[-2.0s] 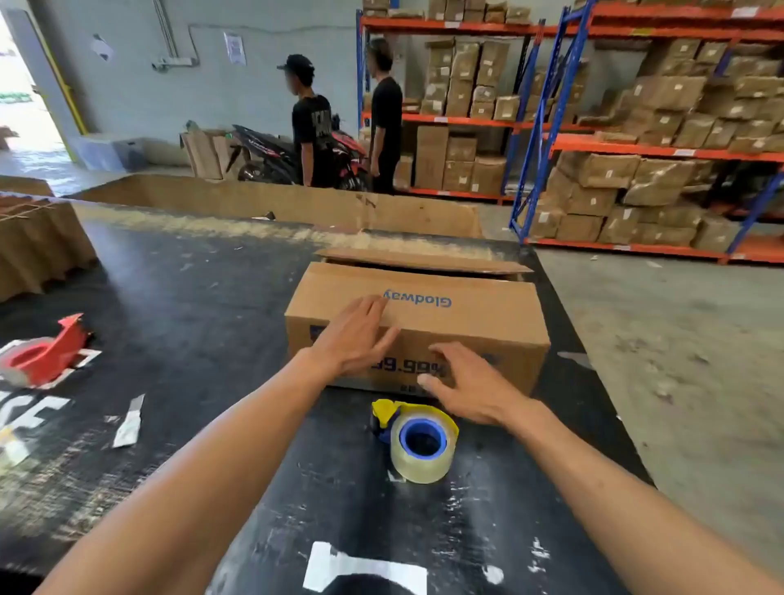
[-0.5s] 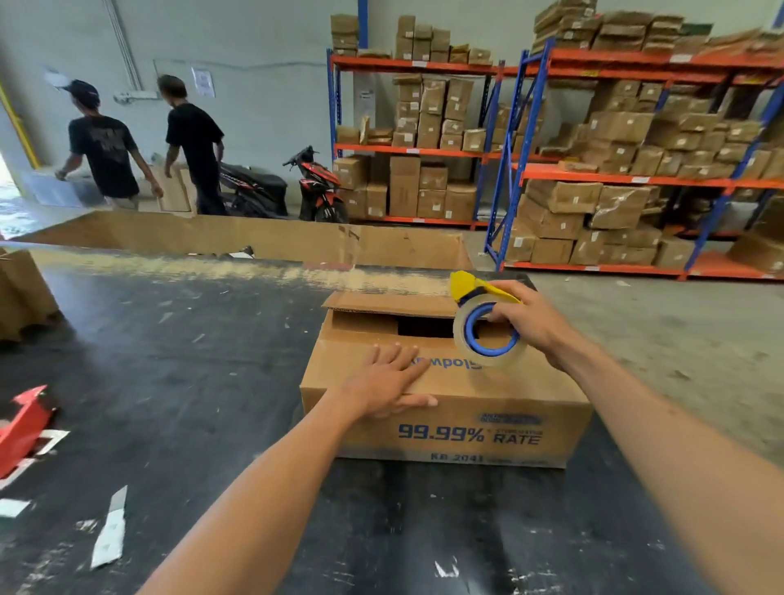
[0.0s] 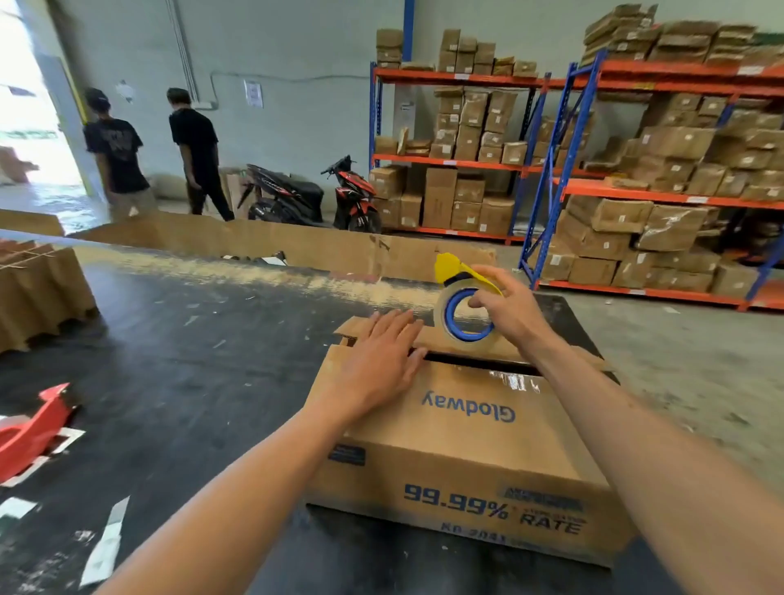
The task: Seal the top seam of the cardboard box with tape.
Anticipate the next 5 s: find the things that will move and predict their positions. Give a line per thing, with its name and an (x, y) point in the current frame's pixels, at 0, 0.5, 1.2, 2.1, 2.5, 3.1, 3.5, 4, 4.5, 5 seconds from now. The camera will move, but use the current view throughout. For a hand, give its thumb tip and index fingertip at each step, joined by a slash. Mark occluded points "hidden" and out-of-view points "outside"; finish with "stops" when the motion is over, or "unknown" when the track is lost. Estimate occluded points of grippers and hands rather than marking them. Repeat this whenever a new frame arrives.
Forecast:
Glodway cardboard box: (466, 436) (460, 418) (460, 418) (460, 418) (460, 418) (455, 420) (458, 428) (481, 431) (475, 427) (470, 428)
yellow and blue tape dispenser: (467, 301) (434, 335) (419, 339) (430, 342) (421, 348) (419, 350) (422, 352) (489, 365) (489, 364) (542, 371)
left hand: (422, 346)/(419, 320) (364, 304)/(388, 334) (384, 312)/(385, 314) (323, 338)/(322, 327) (330, 356)/(320, 351) (362, 367)/(345, 344) (360, 367)/(345, 344) (374, 370)/(348, 343) (441, 401)/(417, 355) (440, 401)/(416, 354)
right hand: (472, 300)/(466, 268) (441, 337)/(433, 301) (425, 345)/(416, 301) (421, 337)/(412, 313) (405, 343)/(394, 319) (402, 347)/(391, 324) (402, 334)/(392, 326) (471, 354)/(454, 338) (461, 359)/(450, 341) (517, 365)/(502, 345)

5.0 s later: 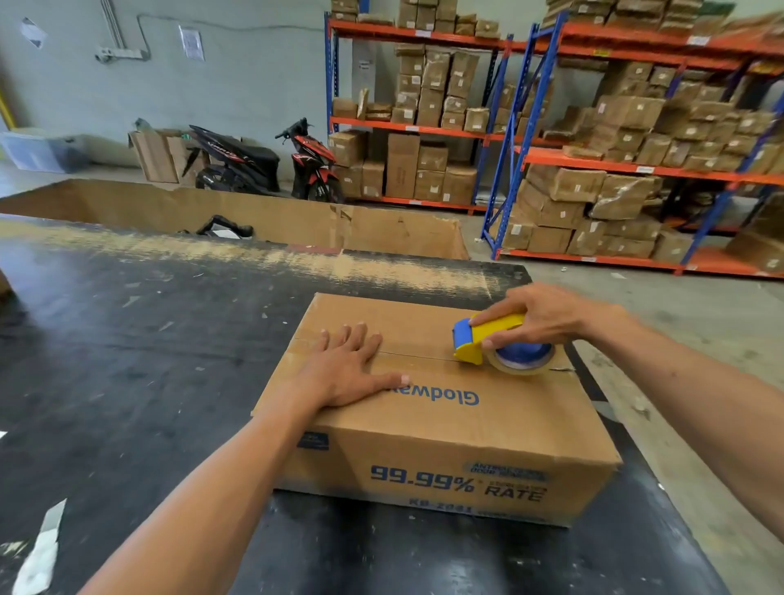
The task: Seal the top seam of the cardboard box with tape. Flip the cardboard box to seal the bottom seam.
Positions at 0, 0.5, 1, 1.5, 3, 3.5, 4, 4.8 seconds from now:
Glodway cardboard box: (435, 405) (437, 408) (446, 409) (452, 406) (432, 394) (425, 392) (416, 393) (452, 381)
yellow and blue tape dispenser: (506, 343) (507, 346) (511, 347) (601, 354) (652, 384) (627, 393) (631, 399) (627, 402)
left hand: (405, 378)/(379, 330) (448, 383)/(416, 323) (474, 389)/(439, 338) (475, 388)/(450, 335) (595, 413)/(565, 347) (589, 413)/(563, 348) (567, 366)/(529, 335) (529, 411)/(511, 362)
right hand: (482, 338)/(466, 317) (478, 346)/(463, 326) (487, 342)/(470, 322) (582, 350)/(556, 328) (643, 381)/(619, 351) (621, 411)/(591, 382) (623, 415)/(602, 383) (608, 388)/(594, 355)

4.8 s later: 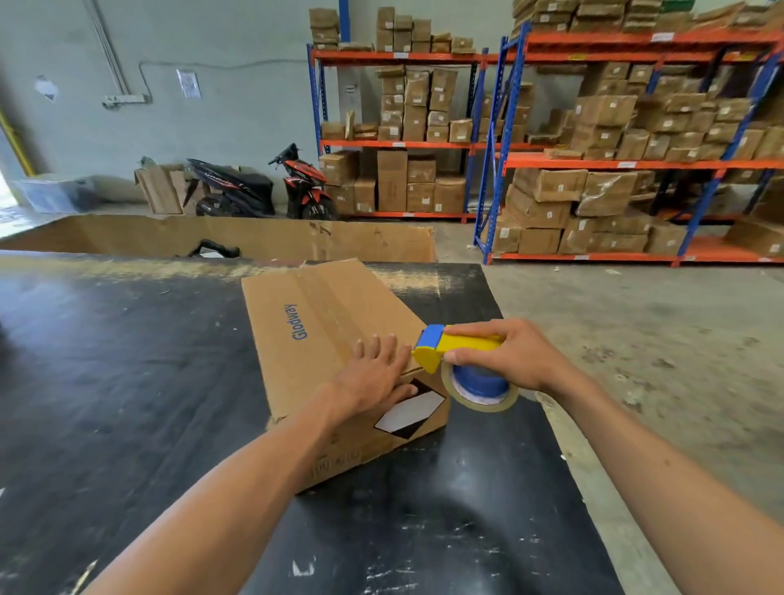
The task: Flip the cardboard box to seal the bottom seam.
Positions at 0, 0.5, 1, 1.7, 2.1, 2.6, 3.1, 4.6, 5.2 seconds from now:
Glodway cardboard box: (341, 362) (346, 367) (345, 365) (313, 376) (313, 376) (313, 376) (313, 376) (318, 369) (327, 367)
yellow and blue tape dispenser: (468, 364) (433, 370) (408, 405) (347, 393) (321, 391) (346, 385) (321, 382) (335, 380) (373, 385)
left hand: (414, 385)/(406, 343) (388, 410)/(391, 357) (380, 417)/(391, 362) (285, 337)/(315, 359) (276, 378)/(293, 364) (250, 370)/(257, 349) (257, 374)/(252, 359) (279, 396)/(291, 365) (344, 393)/(355, 350)
right hand: (448, 352)/(444, 325) (414, 350)/(413, 327) (387, 383)/(390, 355) (335, 425)/(337, 365) (310, 421)/(318, 358) (342, 409)/(332, 351) (315, 401)/(296, 360) (314, 406)/(315, 363) (368, 407)/(350, 365)

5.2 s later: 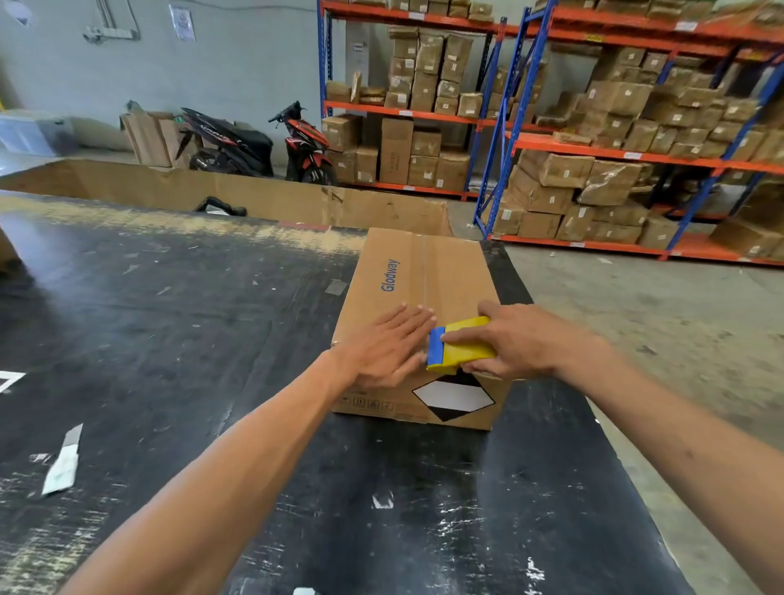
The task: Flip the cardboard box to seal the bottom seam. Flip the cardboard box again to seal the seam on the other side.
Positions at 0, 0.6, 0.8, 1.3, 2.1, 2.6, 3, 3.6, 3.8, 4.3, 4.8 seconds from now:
yellow and blue tape dispenser: (463, 345) (486, 348) (527, 352) (521, 352) (575, 365) (567, 366) (588, 372) (570, 376) (571, 366) (554, 332) (525, 332)
left hand: (426, 351)/(432, 314) (423, 354)/(426, 316) (425, 356)/(429, 317) (469, 364)/(473, 327) (467, 363)/(470, 327) (516, 370)/(507, 326) (508, 372)/(506, 331) (515, 362)/(501, 327) (510, 358)/(501, 323) (472, 350)/(450, 307) (400, 370)/(403, 325)
right hand: (461, 363)/(438, 326) (487, 369)/(457, 333) (525, 379)/(495, 340) (516, 373)/(490, 337) (582, 395)/(554, 352) (584, 386)/(553, 354) (600, 400)/(571, 356) (589, 430)/(565, 395) (584, 417)/(561, 382) (552, 356)/(537, 327) (511, 327)/(509, 297)

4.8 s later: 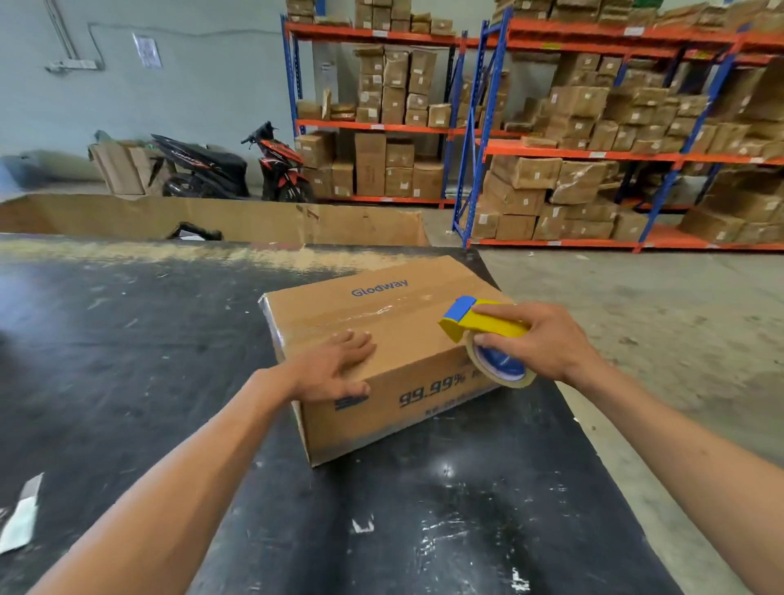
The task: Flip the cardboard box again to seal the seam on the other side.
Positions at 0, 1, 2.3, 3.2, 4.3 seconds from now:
Glodway cardboard box: (386, 350) (349, 349) (364, 345) (391, 353) (383, 362)
yellow and blue tape dispenser: (490, 339) (516, 318) (491, 323) (459, 321) (437, 343)
left hand: (371, 387)/(373, 341) (395, 374)/(379, 324) (432, 366)/(408, 327) (408, 388)/(410, 342) (324, 289)/(375, 325)
right hand: (475, 335)/(472, 305) (506, 305)/(509, 280) (480, 309)/(483, 283) (446, 311)/(448, 282) (432, 358)/(420, 316)

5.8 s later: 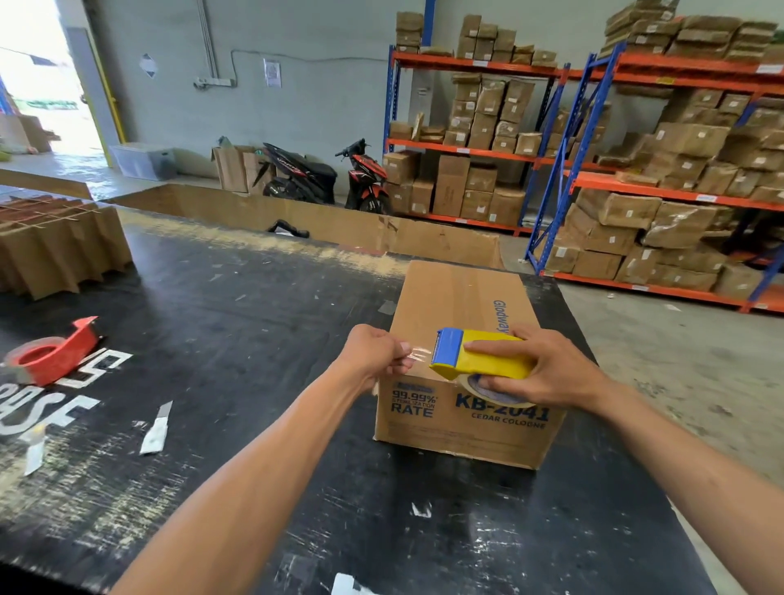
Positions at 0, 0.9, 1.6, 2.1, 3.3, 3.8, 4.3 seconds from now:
yellow and blue tape dispenser: (484, 362) (487, 376) (483, 374) (482, 371) (543, 384) (574, 384) (594, 394)
left hand: (401, 350)/(405, 354) (377, 365)/(367, 353) (424, 376)/(425, 345) (442, 385)/(450, 348) (485, 394)/(486, 347) (494, 392)/(495, 350) (517, 398)/(518, 350)
right hand: (483, 381)/(465, 340) (486, 399)/(462, 366) (479, 392)/(456, 358) (481, 391)/(456, 356) (547, 406)/(511, 371) (591, 412)/(550, 380) (607, 416)/(568, 376)

